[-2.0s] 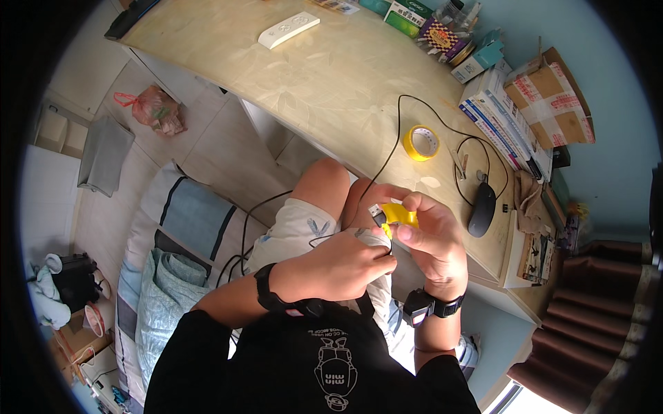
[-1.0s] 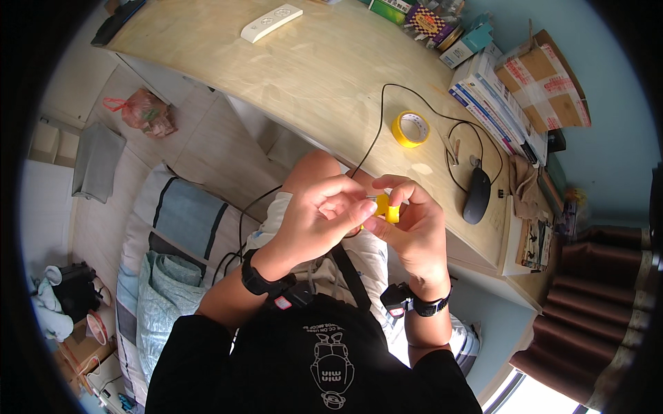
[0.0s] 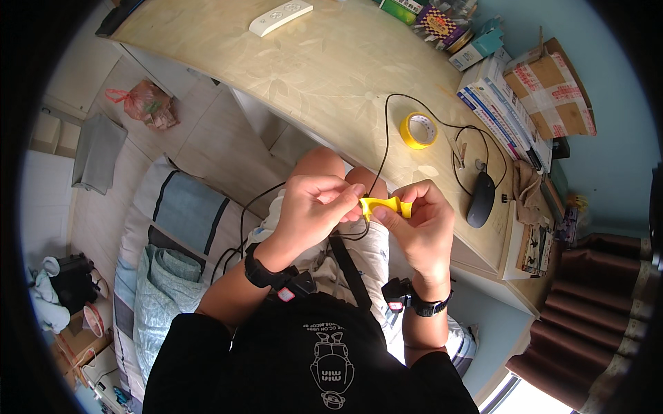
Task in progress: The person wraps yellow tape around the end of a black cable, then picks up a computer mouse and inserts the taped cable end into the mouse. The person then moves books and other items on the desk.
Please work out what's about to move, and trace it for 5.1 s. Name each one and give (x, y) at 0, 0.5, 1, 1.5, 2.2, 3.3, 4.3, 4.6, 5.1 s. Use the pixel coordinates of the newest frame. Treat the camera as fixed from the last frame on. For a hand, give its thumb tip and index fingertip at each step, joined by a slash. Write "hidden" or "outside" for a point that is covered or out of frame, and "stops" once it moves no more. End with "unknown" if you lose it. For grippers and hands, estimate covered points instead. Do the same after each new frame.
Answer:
strip of yellow tape: (387, 205) (406, 207) (391, 214) (391, 213) (391, 212) (394, 212) (390, 213) (380, 217) (378, 226)
left hand: (360, 191)/(360, 198) (365, 198)/(363, 211) (365, 198)/(366, 209) (366, 200)/(366, 212) (366, 198)/(367, 210) (368, 204)/(368, 211) (366, 208)/(365, 216) (361, 207)/(357, 214) (355, 216)/(355, 223)
right hand: (376, 211)/(401, 202) (395, 210)/(417, 201) (380, 217)/(403, 208) (379, 216)/(402, 207) (380, 214)/(402, 207) (377, 212)/(399, 206) (374, 222)/(398, 210) (397, 203)/(403, 207) (410, 185)/(403, 192)

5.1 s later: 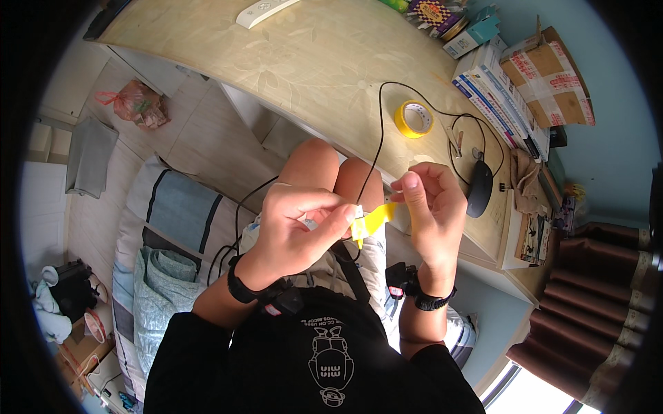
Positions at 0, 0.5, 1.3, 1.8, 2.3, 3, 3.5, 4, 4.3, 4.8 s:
strip of yellow tape: (374, 219) (366, 241) (377, 246) (385, 240) (382, 238) (387, 248) (375, 261) (384, 254) (381, 257) (385, 251)
left hand: (350, 209)/(350, 216) (363, 223)/(359, 232) (363, 250)/(364, 243) (376, 264)/(373, 240) (378, 246)/(373, 234) (382, 258)/(377, 249) (374, 246)/(377, 249) (373, 262)/(382, 248) stops
right hand: (407, 176)/(400, 183) (365, 235)/(374, 222) (376, 254)/(382, 229) (379, 247)/(388, 223) (386, 242)/(394, 225) (384, 254)/(393, 237) (383, 259)/(389, 241) (386, 252)/(392, 236) (384, 251)/(390, 234) (385, 241)/(388, 230)

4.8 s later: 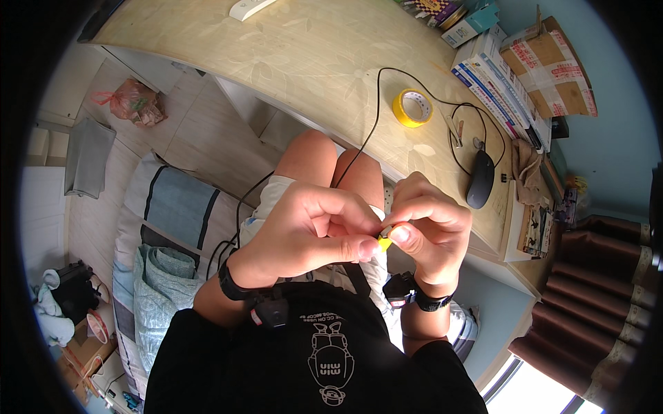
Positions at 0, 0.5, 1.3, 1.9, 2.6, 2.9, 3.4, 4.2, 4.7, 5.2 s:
strip of yellow tape: (384, 243) (383, 239) (381, 233) (378, 228) (392, 221) (396, 218) (396, 218) (387, 197) (379, 198) (357, 210)
black USB mouse cable: (378, 116) (379, 116) (378, 117) (378, 117) (381, 115) (377, 114) (378, 115) (381, 112) (383, 104) (369, 111)
left hand: (370, 251)/(378, 237) (370, 247)/(378, 235) (367, 246)/(368, 231) (364, 244)/(363, 228) (363, 225)/(361, 200) (370, 220)/(374, 207) (381, 219)/(379, 209) (369, 204)/(368, 194) (341, 188)/(334, 184) (340, 201)/(344, 204)
right hand: (384, 233)/(387, 221) (387, 224)/(386, 214) (387, 215)/(385, 207) (387, 208)/(384, 203) (402, 209)/(403, 202) (408, 209)/(407, 201) (402, 206)/(405, 200) (397, 190)/(400, 185) (376, 225)/(387, 224) (378, 224)/(390, 188)

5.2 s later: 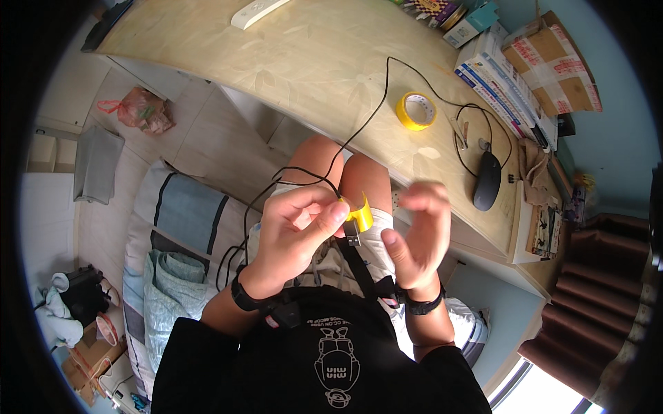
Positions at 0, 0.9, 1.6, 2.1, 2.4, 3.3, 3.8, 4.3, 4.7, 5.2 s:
strip of yellow tape: (362, 215) (366, 216) (365, 222) (367, 226) (365, 229) (365, 216) (367, 217) (368, 221) (370, 210) (367, 203)
black USB mouse cable: (371, 116) (358, 120) (351, 115) (355, 124) (353, 124) (345, 119) (342, 119) (351, 124) (345, 121) (331, 115)
left hand: (344, 206)/(349, 209) (347, 210)/(332, 220) (343, 205)/(325, 224) (353, 204)/(355, 218) (343, 204)/(351, 223) (341, 197)/(346, 200) (353, 205)/(355, 205) (356, 207)/(355, 206) (349, 198)/(351, 190) (351, 220)/(348, 192)
right hand: (383, 229)/(395, 193) (373, 214)/(374, 211) (354, 225)/(358, 220) (365, 225)/(366, 221) (367, 224)/(367, 222) (369, 214)/(375, 213) (362, 215)/(367, 216) (366, 221)/(366, 215) (346, 233)/(347, 225) (358, 224)/(356, 222)

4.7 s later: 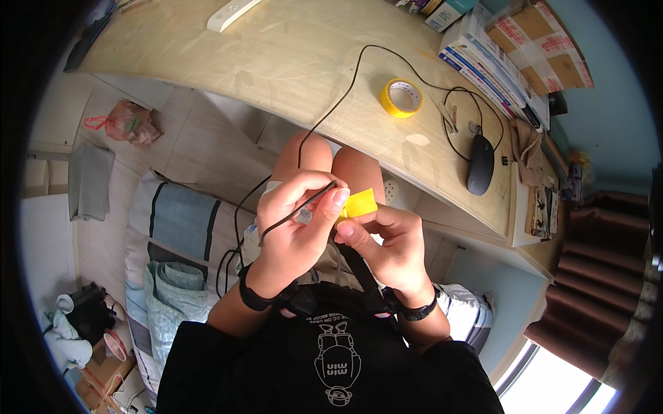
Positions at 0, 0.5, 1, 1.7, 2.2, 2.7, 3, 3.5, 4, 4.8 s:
strip of yellow tape: (359, 204) (356, 196) (363, 191) (354, 206) (357, 200) (365, 203) (364, 190) (350, 192) stops
black USB mouse cable: (326, 115) (312, 110) (318, 113) (323, 118) (322, 121) (323, 120) (312, 114) (310, 115) (308, 116) (302, 107)
left hand: (337, 194)/(338, 185) (340, 215)/(335, 188) (337, 203)/(331, 180) (328, 209)/(329, 200) (335, 209)/(332, 199) (348, 213)/(348, 190) (346, 213)/(342, 194) (329, 199)/(335, 197) (331, 201)/(334, 208) (343, 203)/(329, 208)
right hand: (338, 229)/(339, 221) (349, 219)/(347, 217) (347, 210)/(359, 209) (340, 223)/(350, 216) (340, 221)/(350, 217) (348, 214)/(361, 210) (347, 211)/(349, 210) (373, 198)/(357, 184) (367, 199)/(359, 193) (357, 208)/(358, 202)

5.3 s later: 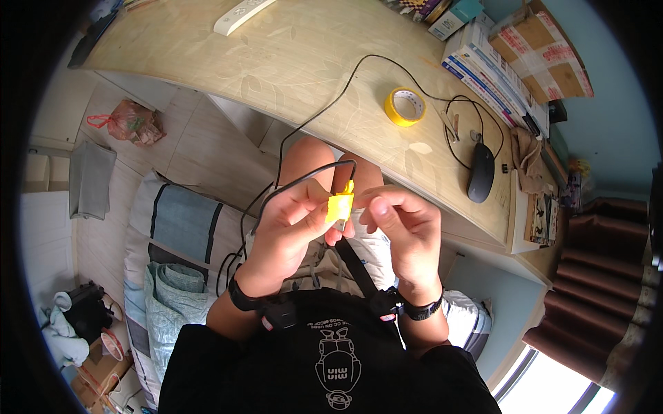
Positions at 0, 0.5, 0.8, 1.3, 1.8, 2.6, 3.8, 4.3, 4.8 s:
strip of yellow tape: (340, 207) (340, 216) (349, 228) (349, 248) (356, 243) (358, 248) (380, 234) (387, 232) (379, 220)
black USB mouse cable: (310, 119) (312, 118) (314, 119) (315, 118) (315, 116) (318, 123) (314, 113) (326, 122) (319, 122)
left hand: (331, 209)/(337, 215) (334, 220)/(348, 225) (347, 234)/(345, 231) (343, 249)/(354, 240) (349, 239)/(354, 233) (351, 248)/(355, 243) (367, 246)/(375, 220) (374, 247)/(374, 234) (366, 232)/(362, 217)
right hand: (376, 205)/(364, 202) (361, 225)/(356, 210) (369, 229)/(366, 221) (364, 252)/(367, 234) (357, 255)/(372, 229) (370, 246)/(379, 228) (389, 260)/(383, 223) (374, 239)/(382, 221) (364, 229)/(373, 207)

